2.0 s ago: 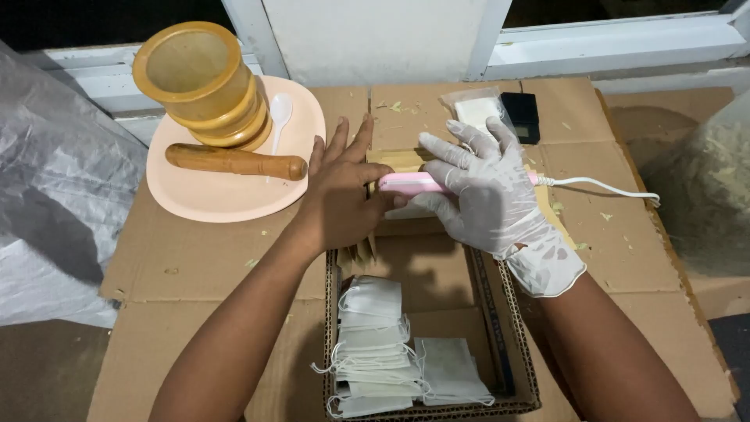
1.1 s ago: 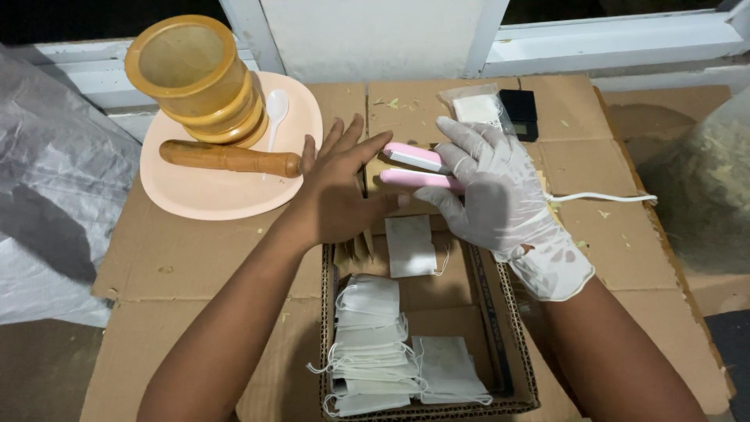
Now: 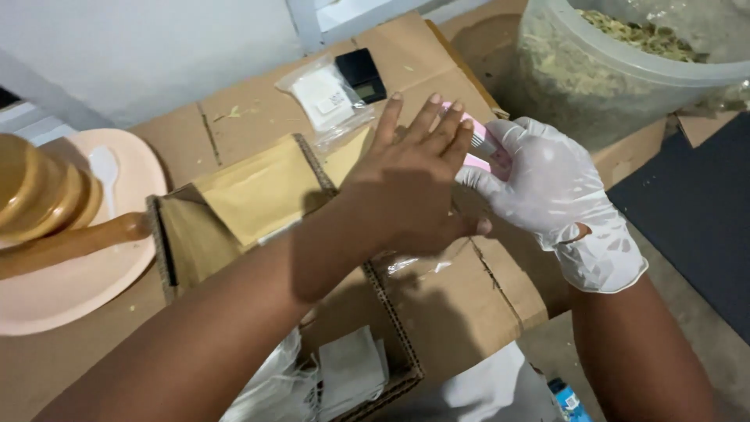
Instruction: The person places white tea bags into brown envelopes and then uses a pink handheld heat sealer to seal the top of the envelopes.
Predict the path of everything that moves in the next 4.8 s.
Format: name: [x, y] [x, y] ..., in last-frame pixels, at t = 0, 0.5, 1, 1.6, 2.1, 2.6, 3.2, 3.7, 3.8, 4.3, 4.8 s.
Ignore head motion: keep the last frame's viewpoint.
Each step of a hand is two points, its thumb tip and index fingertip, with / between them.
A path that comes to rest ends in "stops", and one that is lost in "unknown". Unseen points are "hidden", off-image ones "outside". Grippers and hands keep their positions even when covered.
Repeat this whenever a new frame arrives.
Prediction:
pink handheld heat sealer: [483, 152] [482, 172] [459, 175] [341, 257] stops
brown paper envelope: [349, 161] [349, 161] [349, 161] [261, 135] [153, 213] [102, 175] [136, 192] [147, 206] [175, 202] [191, 228] [187, 223]
left hand: [498, 225]/[475, 122] [396, 177]/[438, 160] [404, 173]/[411, 174] [236, 122]/[177, 80] [65, 266]/[68, 180] [55, 191]/outside [196, 228]/[67, 138] [10, 233]/[132, 151] [140, 205]/[135, 166] [177, 219]/[153, 164] [172, 208]/[132, 206]
right hand: [462, 171]/[496, 165] [446, 181]/[486, 158] [426, 178]/[429, 162] [290, 143]/[284, 112] [141, 180]/[110, 92] [138, 164]/[134, 79] [174, 171]/[142, 109] [168, 180]/[149, 98] [173, 175]/[155, 103] [179, 187]/[156, 140] [183, 179]/[164, 126]

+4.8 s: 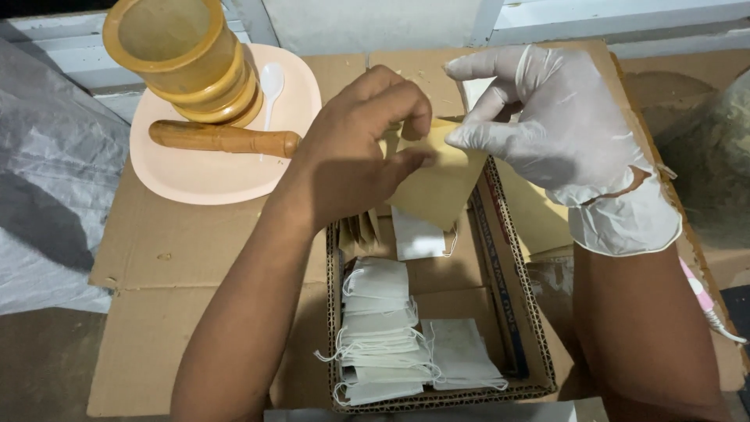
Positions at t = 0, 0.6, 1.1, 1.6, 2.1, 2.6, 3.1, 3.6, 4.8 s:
brown paper envelope: [436, 173] [431, 183] [424, 184] [438, 133] [439, 124] [449, 126] [437, 124] [440, 130] [420, 161]
left hand: [433, 154]/[416, 141] [426, 165]/[420, 142] [428, 155]/[419, 155] [465, 200]/[429, 53] [450, 190]/[420, 70] [463, 208]/[421, 80] [458, 193]/[417, 75] [478, 214]/[415, 75] [454, 214]/[413, 106]
right hand: [450, 132]/[450, 77] [441, 144]/[440, 95] [434, 150]/[447, 145] [458, 110]/[473, 113] [444, 116]/[449, 127] [442, 103]/[444, 118] [422, 125]/[432, 157] [427, 133]/[453, 161] [439, 146]/[436, 120]

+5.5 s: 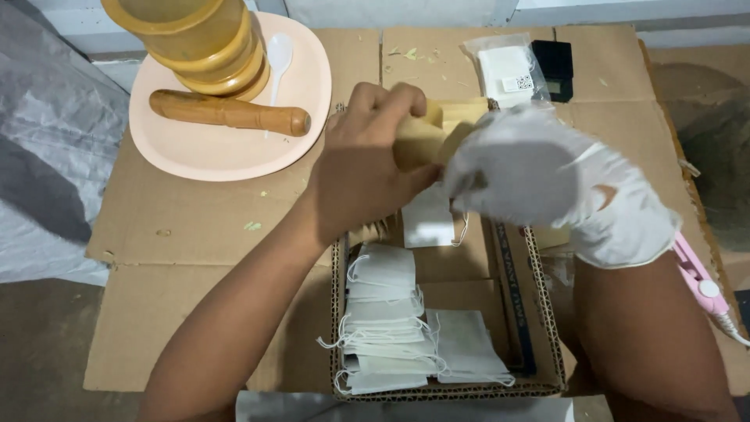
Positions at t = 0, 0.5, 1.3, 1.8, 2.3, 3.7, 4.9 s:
white tea bag with string: [428, 219] [421, 227] [463, 160] [489, 95] [476, 99] [470, 101] [471, 85]
brown paper envelope: [420, 138] [415, 146] [415, 147] [421, 144] [421, 151] [428, 152] [429, 151]
left hand: [444, 172]/[424, 123] [433, 176]/[431, 126] [426, 185]/[430, 122] [428, 194]/[415, 83] [439, 199]/[419, 87] [439, 203]/[417, 92] [453, 203]/[417, 92]
right hand: [462, 191]/[453, 196] [451, 199]/[441, 194] [488, 140]/[460, 141] [510, 66]/[488, 69] [485, 76]/[477, 41] [490, 76]/[483, 38] [469, 94]/[487, 6]

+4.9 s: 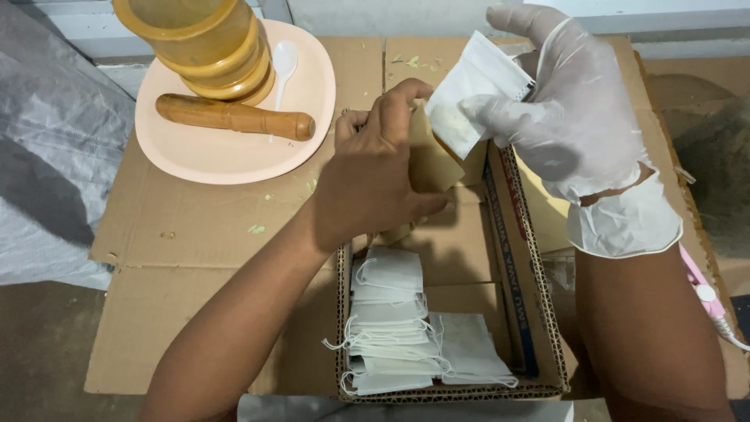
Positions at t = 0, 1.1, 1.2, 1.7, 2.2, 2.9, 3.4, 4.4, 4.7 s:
white tea bag with string: [475, 94] [466, 105] [462, 111] [458, 122] [452, 126] [452, 128] [452, 130] [444, 134] [445, 137]
right hand: [472, 102]/[489, 16] [449, 130]/[474, 33] [452, 114]/[480, 28] [457, 125]/[472, 43] [459, 114]/[466, 47] [464, 115]/[472, 48] [464, 117]/[469, 51] [444, 126]/[452, 59] [457, 121]/[462, 56]

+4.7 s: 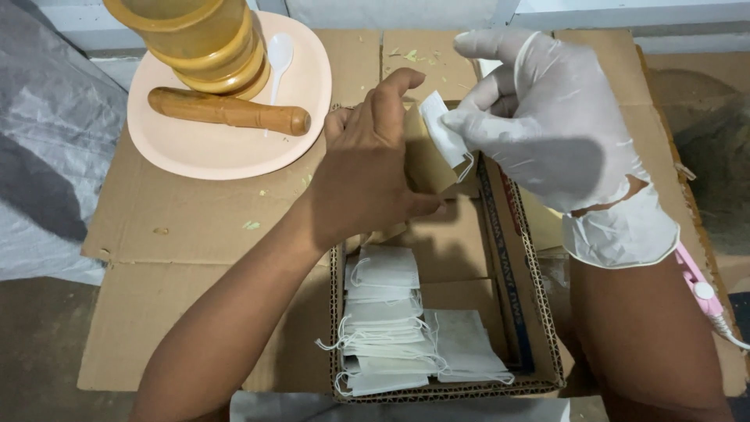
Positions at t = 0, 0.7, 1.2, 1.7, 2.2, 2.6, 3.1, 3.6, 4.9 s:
left hand: [455, 212]/[413, 84] [446, 213]/[420, 88] [447, 212]/[416, 81] [445, 208]/[415, 79] [440, 206]/[417, 82] [446, 207]/[414, 80] [452, 208]/[412, 80] [448, 207]/[412, 82] [460, 207]/[412, 83]
right hand: [455, 115]/[460, 48] [468, 111]/[467, 41] [456, 115]/[462, 44] [445, 121]/[454, 50] [445, 123]/[446, 55] [460, 120]/[455, 51] [457, 134]/[449, 57] [476, 149]/[428, 57] [466, 183]/[433, 52]

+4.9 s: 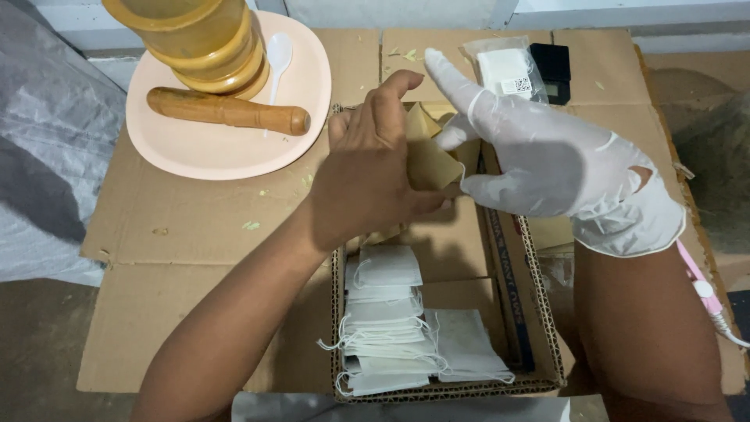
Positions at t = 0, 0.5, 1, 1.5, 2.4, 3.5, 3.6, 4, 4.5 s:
right hand: [467, 182]/[433, 52] [464, 178]/[447, 38] [469, 167]/[444, 41] [469, 159]/[445, 55] [484, 139]/[462, 54] [467, 153]/[452, 58] [464, 140]/[458, 43] [452, 129]/[451, 32] [497, 151]/[450, 57]

